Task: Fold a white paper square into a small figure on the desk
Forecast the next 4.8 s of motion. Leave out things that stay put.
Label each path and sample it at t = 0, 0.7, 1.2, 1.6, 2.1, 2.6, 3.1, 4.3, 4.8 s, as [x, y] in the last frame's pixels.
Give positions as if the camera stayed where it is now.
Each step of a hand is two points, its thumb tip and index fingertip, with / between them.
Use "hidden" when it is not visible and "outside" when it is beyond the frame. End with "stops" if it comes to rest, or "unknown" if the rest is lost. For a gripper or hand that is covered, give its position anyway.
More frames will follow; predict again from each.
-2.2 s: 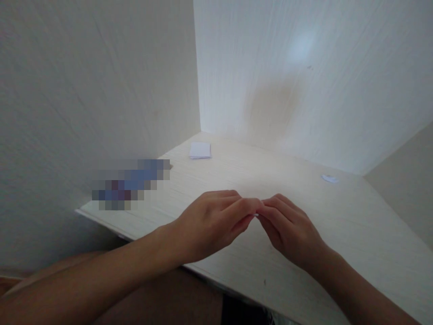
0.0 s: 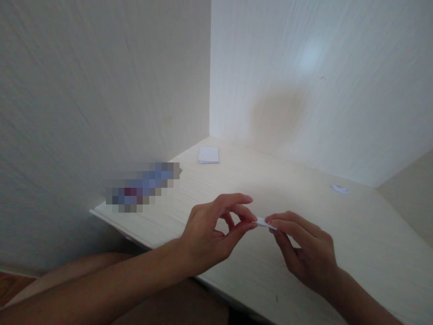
small white paper square: [265, 223] [264, 224] [258, 235] [259, 238] [259, 244] [258, 241] [258, 239] hidden [266, 223]
left hand: [255, 225]/[252, 201] [253, 225]/[248, 198] [262, 228]/[259, 207] [264, 226]/[257, 207] [264, 229]/[258, 213] [259, 231]/[257, 223] [258, 230]/[258, 225] [264, 243]/[263, 226] [267, 220]/[260, 219]
right hand: [277, 233]/[268, 228] [274, 233]/[266, 229] [264, 231]/[262, 237] [268, 228]/[266, 239] [263, 231]/[266, 247] [262, 232]/[265, 246] [263, 231]/[263, 243] unknown

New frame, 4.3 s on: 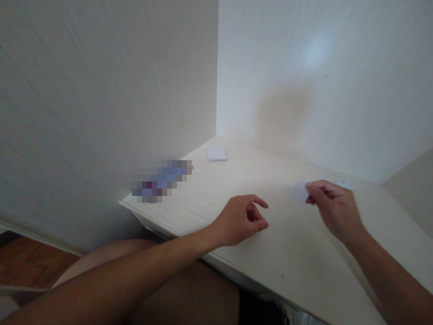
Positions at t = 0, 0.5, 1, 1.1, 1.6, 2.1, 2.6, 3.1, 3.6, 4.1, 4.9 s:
small white paper square: hidden [272, 213] [271, 205] [270, 206] [270, 209] [271, 213] [273, 216] [277, 212] [265, 215] [260, 217] [261, 216]
left hand: [271, 229]/[269, 215] [273, 210]/[267, 209] [271, 205]/[269, 191] [273, 207]/[272, 193] [272, 208]/[271, 200] [272, 205]/[270, 206] [274, 203]/[268, 210] [282, 209]/[273, 202] [260, 208]/[261, 206] [258, 211]/[259, 202] [254, 214]/[264, 213]

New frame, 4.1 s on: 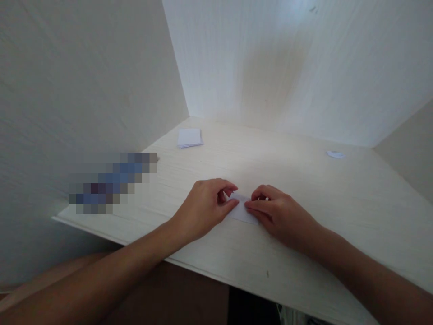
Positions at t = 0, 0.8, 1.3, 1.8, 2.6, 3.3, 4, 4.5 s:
left hand: [237, 202]/[239, 191] [232, 207]/[243, 203] [232, 213]/[245, 212] [222, 216]/[245, 210] [222, 228]/[247, 208] [222, 231]/[247, 213] [227, 228]/[246, 220] [222, 226]/[248, 216]
right hand: [250, 210]/[244, 213] [248, 220]/[240, 210] [248, 218]/[244, 213] [248, 218]/[243, 214] [253, 214]/[245, 217] [257, 216]/[244, 216] [256, 216]/[243, 211] [253, 217]/[244, 213]

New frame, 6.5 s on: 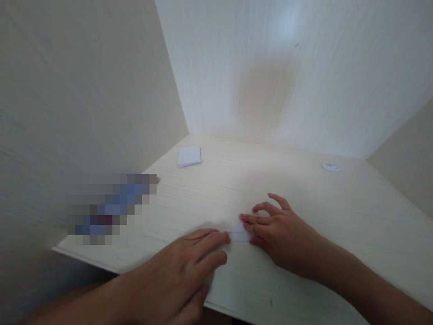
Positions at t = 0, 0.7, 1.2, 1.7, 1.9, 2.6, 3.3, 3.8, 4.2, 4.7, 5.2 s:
small white paper square: [237, 232] [239, 230] [243, 233] [254, 242] [254, 242] [251, 250] [255, 251] [256, 258] [255, 257] [251, 252] [254, 257]
left hand: [200, 284]/[229, 262] [238, 253]/[245, 223] [227, 273]/[246, 241] [237, 293]/[259, 251] [235, 295]/[260, 250] [230, 304]/[253, 265] outside/[257, 266] outside/[258, 265] outside/[258, 265] [249, 309]/[259, 262] [254, 321]/[256, 269]
right hand: [254, 238]/[242, 232] [254, 246]/[243, 229] [260, 232]/[241, 228] [250, 226]/[242, 215] [252, 226]/[244, 219] [251, 234]/[243, 231] [251, 237]/[243, 224] [255, 240]/[252, 247] [255, 243]/[252, 245] [250, 243]/[248, 249] [261, 253]/[253, 253]

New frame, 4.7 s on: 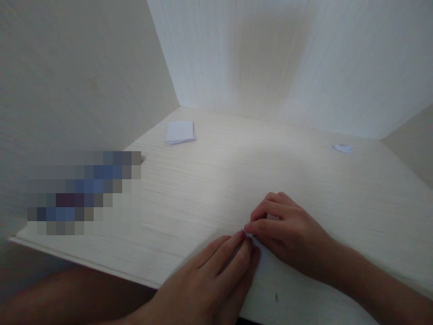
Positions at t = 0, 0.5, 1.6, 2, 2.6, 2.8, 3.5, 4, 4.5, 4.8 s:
small white paper square: [252, 242] [256, 247] [255, 248] [255, 250] [254, 252] [253, 251] [254, 251] stops
left hand: [251, 304]/[262, 253] [256, 317]/[258, 260] [249, 317]/[254, 257] [248, 311]/[253, 255] [251, 321]/[252, 256] [244, 311]/[252, 254] [246, 309]/[259, 252] [261, 289]/[261, 243] [256, 283]/[262, 244] [259, 294]/[262, 250]
right hand: [252, 232]/[250, 238] [266, 244]/[255, 243] [268, 245]/[260, 250] [269, 246]/[262, 251] [268, 250]/[261, 256] [267, 252]/[262, 257] [268, 250]/[267, 259] [269, 250]/[270, 259] [271, 251]/[266, 254] [271, 258]/[259, 255]

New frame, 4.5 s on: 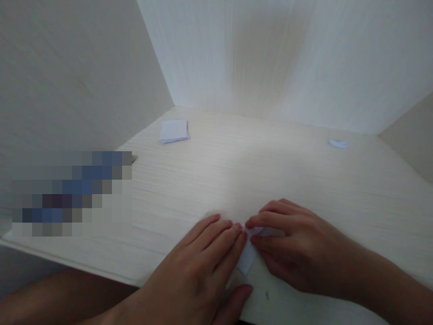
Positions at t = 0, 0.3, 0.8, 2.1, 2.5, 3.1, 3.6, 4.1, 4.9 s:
small white paper square: [248, 249] [248, 249] hidden [247, 240] [244, 246] [244, 232] [250, 246] [233, 263] [226, 265]
left hand: [245, 281]/[252, 242] [248, 292]/[252, 247] [253, 307]/[257, 253] [246, 229]/[242, 224] unknown
right hand: [262, 249]/[257, 252] [262, 256]/[250, 253] [277, 263]/[248, 244] [258, 292]/[245, 255] [258, 292]/[247, 253] [256, 295]/[248, 255] [257, 270]/[252, 248] [245, 285]/[242, 264] [240, 284]/[233, 272]

